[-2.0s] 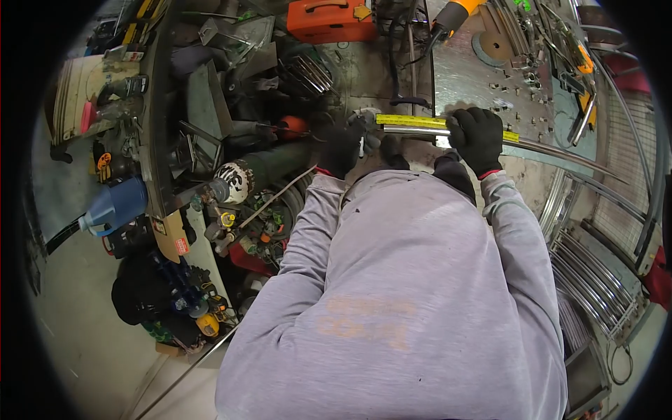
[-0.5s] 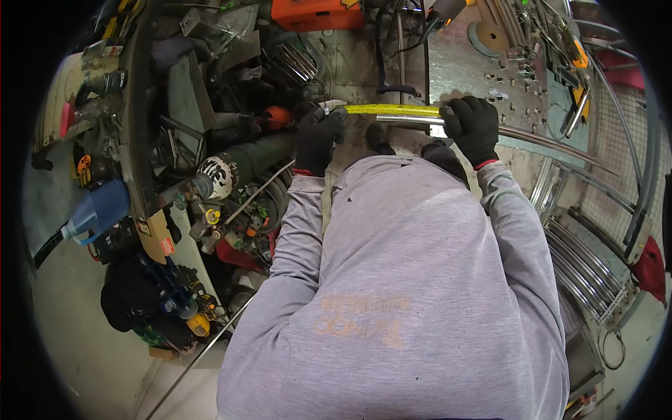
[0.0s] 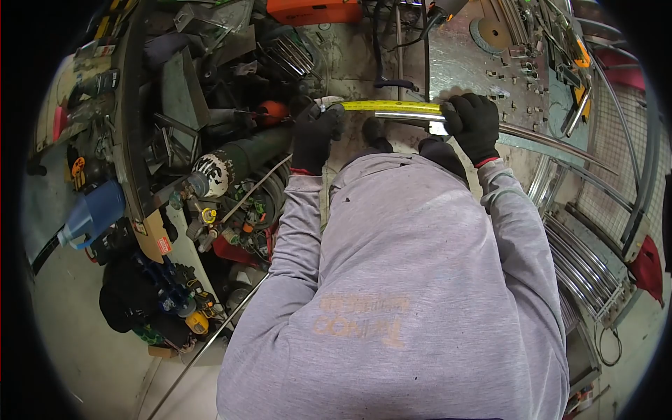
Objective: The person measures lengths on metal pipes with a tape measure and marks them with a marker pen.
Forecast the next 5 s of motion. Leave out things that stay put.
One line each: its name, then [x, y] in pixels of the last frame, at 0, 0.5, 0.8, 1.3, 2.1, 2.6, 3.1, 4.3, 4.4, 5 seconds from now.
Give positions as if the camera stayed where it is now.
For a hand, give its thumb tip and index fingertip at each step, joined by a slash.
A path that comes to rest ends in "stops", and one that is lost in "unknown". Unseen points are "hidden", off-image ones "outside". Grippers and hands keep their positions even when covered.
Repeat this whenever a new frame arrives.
yellow tape measure: [378, 105] [377, 105] [377, 104] [377, 105] [383, 104] [390, 105] stops
white marker pen: hidden hidden hidden [320, 131] [336, 88] [353, 97] [353, 98] [362, 108] stops
left hand: [338, 107]/[341, 102] [337, 106]/[339, 101] [309, 101]/[318, 91] [318, 105]/[314, 82] [339, 113]/[344, 96] [369, 104]/[369, 91] [367, 102]/[370, 95] [373, 114]/[372, 100] stops

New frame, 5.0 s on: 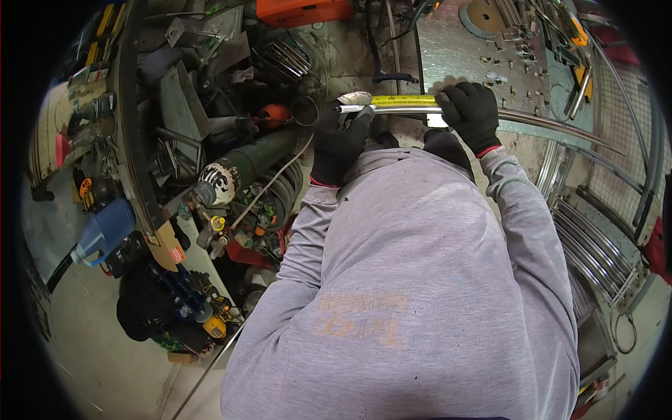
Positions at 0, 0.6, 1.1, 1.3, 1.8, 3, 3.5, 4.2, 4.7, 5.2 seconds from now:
yellow tape measure: [386, 101] [386, 101] [393, 101] [393, 101] [395, 101] [400, 100] [402, 100] [404, 100] [403, 101] [415, 100]
white marker pen: [354, 108] [347, 107] [360, 105] [363, 106] [366, 109] [370, 104] [375, 105] [377, 105] [376, 106] [388, 100]
left hand: [368, 114]/[363, 99] [365, 113]/[362, 99] [377, 114]/[375, 102] [378, 115]/[375, 101] [381, 116]/[378, 100] [386, 112]/[384, 98] [390, 115]/[389, 99] [392, 114]/[390, 99] [391, 114]/[390, 100] [402, 110]/[403, 98]

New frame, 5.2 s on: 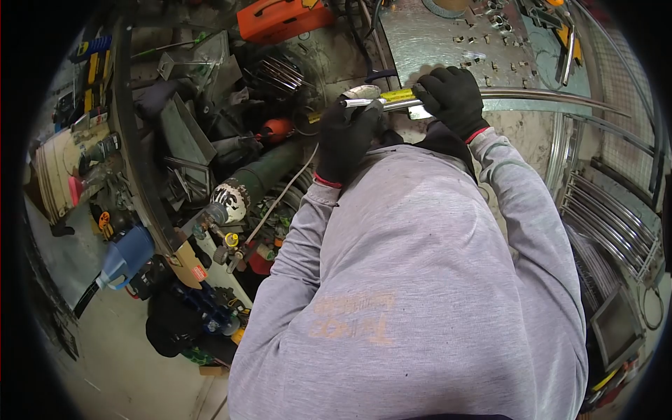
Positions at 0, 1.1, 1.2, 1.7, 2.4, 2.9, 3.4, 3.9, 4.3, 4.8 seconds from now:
yellow tape measure: [391, 96] [390, 96] [390, 96] [389, 96] [355, 104] [374, 101] [304, 93] [295, 95] [299, 108] [323, 117]
white marker pen: [359, 102] [361, 102] [361, 102] [362, 103] [288, 95] [347, 113] [270, 139] [285, 155] [296, 160] [320, 165]
long shiny steel pipe: [494, 92] [493, 93] [493, 93] [492, 93] [488, 92] [488, 94] [486, 99] [463, 99] [451, 97] [452, 99]
left hand: [375, 109]/[374, 96] [376, 111]/[375, 98] [376, 111]/[374, 98] [376, 111]/[375, 97] [309, 104]/[304, 90] [355, 113]/[347, 91] [283, 134]/[277, 120] [292, 144]/[293, 135] [306, 152]/[301, 145] [328, 159]/[321, 150]

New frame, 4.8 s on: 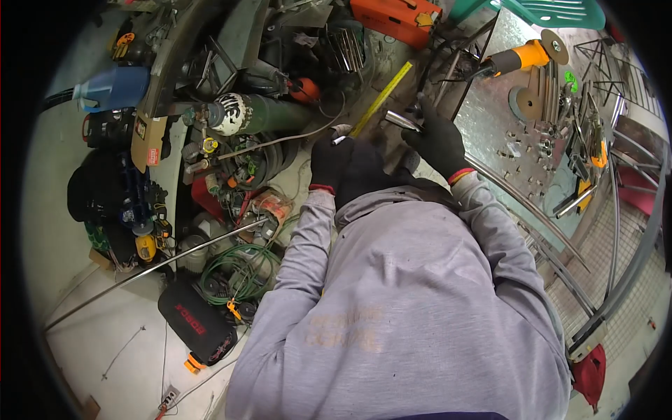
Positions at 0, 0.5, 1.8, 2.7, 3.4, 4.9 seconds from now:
yellow tape measure: [374, 107] [392, 136] [382, 121] [394, 129] [398, 123] [391, 138]
white marker pen: [340, 140] [358, 164] [380, 130] [379, 136] [378, 129] [376, 146]
left hand: [351, 140]/[350, 130] [370, 165]/[370, 156] [397, 127]/[400, 126] [396, 136]/[399, 129] [395, 130]/[395, 124] [391, 148]/[389, 141]
right hand: [407, 134]/[419, 99] [406, 131]/[430, 91] [417, 136]/[406, 118] stops

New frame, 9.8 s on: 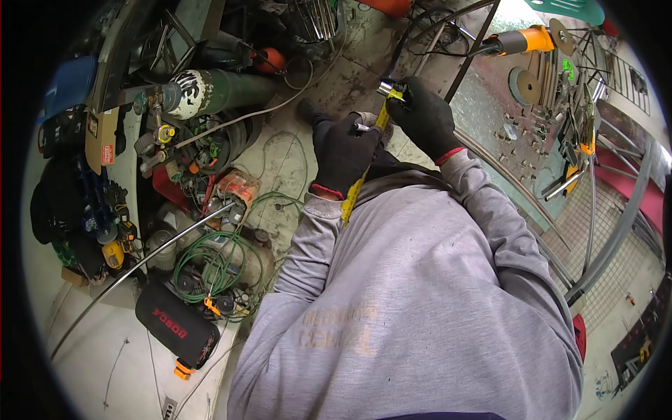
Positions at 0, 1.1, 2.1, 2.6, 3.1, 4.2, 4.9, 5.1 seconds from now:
yellow tape measure: [381, 121] [383, 120] [382, 119] [381, 120] [364, 157] [363, 152] [361, 159] [360, 162]
white marker pen: [362, 127] [366, 127] [363, 126] [362, 128] [332, 125] [365, 83] [365, 91] [360, 96]
left hand: [380, 131]/[378, 124] [381, 131]/[377, 126] [378, 129]/[376, 124] [376, 131]/[375, 125] [348, 128]/[349, 113] [382, 85]/[381, 80] [383, 93]/[380, 84] [381, 95]/[378, 86]

